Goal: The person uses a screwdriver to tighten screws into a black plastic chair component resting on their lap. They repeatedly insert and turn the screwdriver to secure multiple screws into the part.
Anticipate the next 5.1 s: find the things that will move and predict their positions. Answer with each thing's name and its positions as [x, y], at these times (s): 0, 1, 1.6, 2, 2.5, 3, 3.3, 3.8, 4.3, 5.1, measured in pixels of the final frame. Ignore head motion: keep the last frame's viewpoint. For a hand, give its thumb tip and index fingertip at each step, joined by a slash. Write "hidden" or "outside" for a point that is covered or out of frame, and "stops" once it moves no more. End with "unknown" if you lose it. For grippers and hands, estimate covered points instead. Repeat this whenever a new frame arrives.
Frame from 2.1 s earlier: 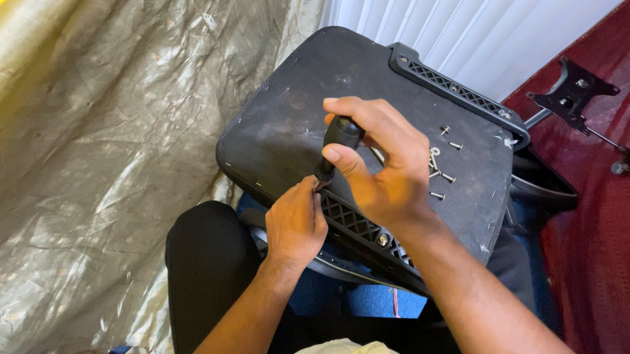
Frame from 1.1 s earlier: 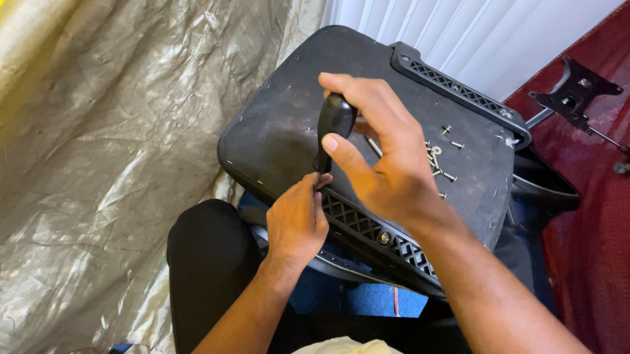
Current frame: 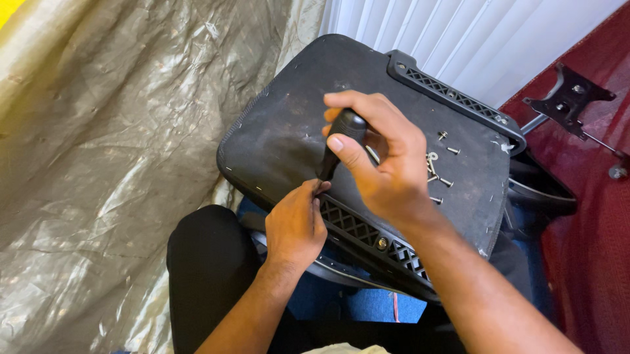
black-handled screwdriver: [341, 141] [338, 158] [343, 137] [334, 134] [350, 134] [352, 131] [343, 128] [362, 136] [341, 154] [357, 137]
right hand: [330, 140]/[330, 101] [310, 161]/[331, 124] [334, 141]/[342, 89] [333, 146]/[325, 88] [338, 136]/[350, 86] [335, 138]/[352, 83] [341, 142]/[346, 85] [349, 142]/[366, 88] [318, 150]/[331, 120] [351, 135]/[356, 88]

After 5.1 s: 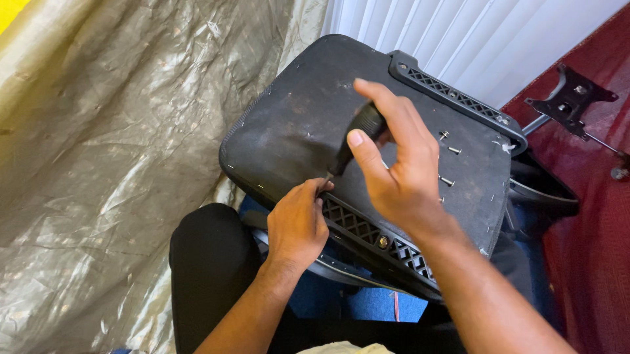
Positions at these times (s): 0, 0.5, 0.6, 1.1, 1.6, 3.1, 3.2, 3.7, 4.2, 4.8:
black-handled screwdriver: [360, 133] [363, 130] [358, 124] [365, 132] [350, 136] [340, 140] [341, 141] [317, 154] [306, 153] [319, 145]
left hand: [318, 199]/[326, 183] [318, 201]/[326, 184] [318, 201]/[326, 183] [317, 200]/[327, 183] [317, 201]/[327, 183] [318, 202]/[328, 184] [318, 203]/[327, 185] [316, 204]/[319, 191] [315, 203]/[318, 194] [313, 201]/[312, 183]
right hand: [354, 131]/[360, 83] [345, 127]/[363, 82] [347, 122]/[358, 70] [346, 130]/[366, 87] [341, 146]/[342, 96] [308, 141]/[327, 109] [308, 137]/[327, 105] [299, 174]/[296, 122] [301, 170]/[286, 117] [302, 157]/[311, 102]

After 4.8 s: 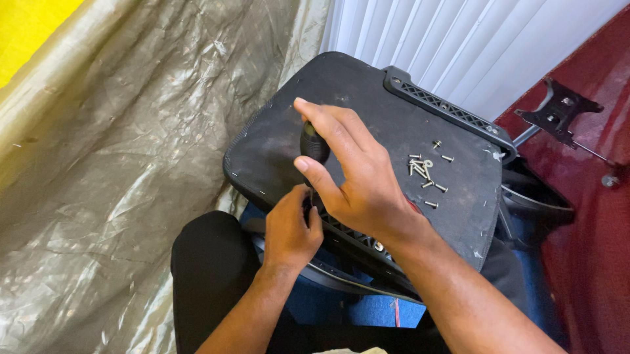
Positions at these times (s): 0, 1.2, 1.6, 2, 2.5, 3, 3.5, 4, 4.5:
black-handled screwdriver: [314, 149] [333, 128] [330, 137] [331, 140] [310, 154] [319, 157] [328, 180] [332, 169] [327, 162]
left hand: [313, 208]/[312, 189] [331, 175]/[323, 166] [321, 176]/[320, 166] [322, 181]/[325, 168] [318, 187]/[322, 179] [316, 185]/[323, 178] [309, 201]/[325, 189] [319, 213]/[328, 186] [322, 208]/[324, 193]
right hand: [299, 161]/[305, 110] [319, 140]/[316, 89] [330, 160]/[307, 115] [306, 164]/[312, 130] [309, 183]/[268, 159] [293, 193]/[292, 158] [308, 173]/[302, 136] [316, 179]/[307, 139] [325, 172]/[309, 130]

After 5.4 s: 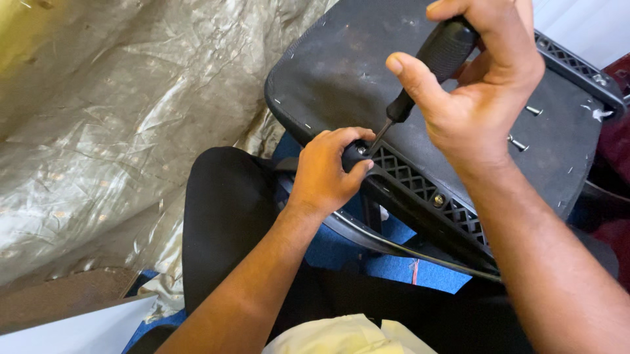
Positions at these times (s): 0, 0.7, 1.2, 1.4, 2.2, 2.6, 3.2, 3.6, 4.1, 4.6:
black-handled screwdriver: [431, 65] [463, 62] [459, 70] [446, 70] [401, 69] [432, 63] [419, 52] [423, 56] [420, 58] [413, 69]
left hand: [369, 163]/[370, 134] [365, 157]/[368, 132] [364, 153]/[369, 133] [366, 151]/[368, 128] [373, 138]/[373, 133] [398, 129]/[381, 85] [441, 94]/[442, 59] [413, 117]/[399, 106] [432, 97]/[401, 87] [435, 97]/[412, 63]
right hand: [399, 64]/[438, 25] [441, 61]/[491, 4] [426, 68]/[475, 16] [403, 74]/[456, 19] [384, 72]/[386, 17] [393, 61]/[434, 17] [401, 53]/[437, 5] [444, 44]/outside [404, 53]/[430, 6] [394, 71]/[423, 29]

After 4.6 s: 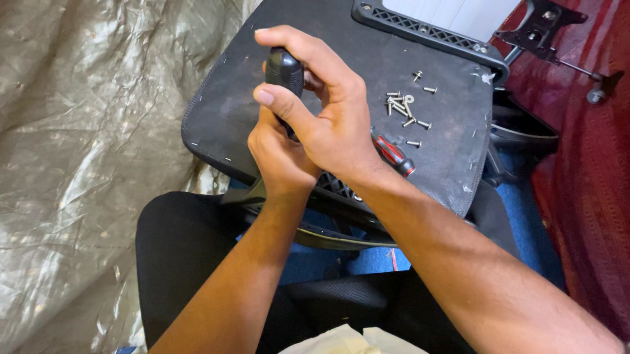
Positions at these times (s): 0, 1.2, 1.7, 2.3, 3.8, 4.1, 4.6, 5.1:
black-handled screwdriver: [285, 87] [305, 77] [311, 98] [293, 92] [301, 106] [298, 84] [294, 86] [274, 82]
left hand: [320, 104]/[291, 79] [315, 137]/[303, 128] [327, 136]/[313, 132] [333, 125]/[289, 95] [321, 150]/[305, 147] [314, 126]/[312, 116] [325, 114]/[313, 108] [306, 122]/[297, 98]
right hand: [261, 96]/[269, 53] [293, 80]/[293, 18] [287, 92]/[296, 84] [258, 85]/[274, 88] [262, 46]/[253, 56] [275, 17]/[291, 40] [261, 26]/[274, 48] [238, 11]/[239, 63]

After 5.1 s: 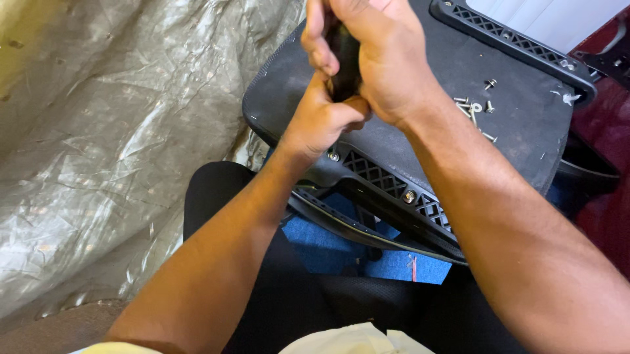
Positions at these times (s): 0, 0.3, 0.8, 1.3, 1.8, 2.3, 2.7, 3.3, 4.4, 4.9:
black-handled screwdriver: [344, 63] [327, 66] [321, 78] [338, 63] [341, 62] [325, 76] [348, 55] [350, 60] [349, 48] [365, 51]
left hand: [361, 110]/[358, 84] [351, 106]/[346, 92] [366, 99]/[353, 76] [368, 104]/[349, 106] [369, 89]/[359, 92] [374, 104]/[352, 108] [356, 122]/[360, 59] [377, 102]/[362, 87] [355, 92]/[357, 66] [368, 108]/[361, 119]
right hand: outside/[320, 38] [318, 6]/[305, 47] [312, 19]/[295, 48] [344, 21]/[319, 30] [341, 37]/[328, 15] [309, 68]/[304, 36] [334, 64]/[345, 5] [333, 67]/[352, 12] [343, 60]/[356, 0] [344, 51]/[387, 3]

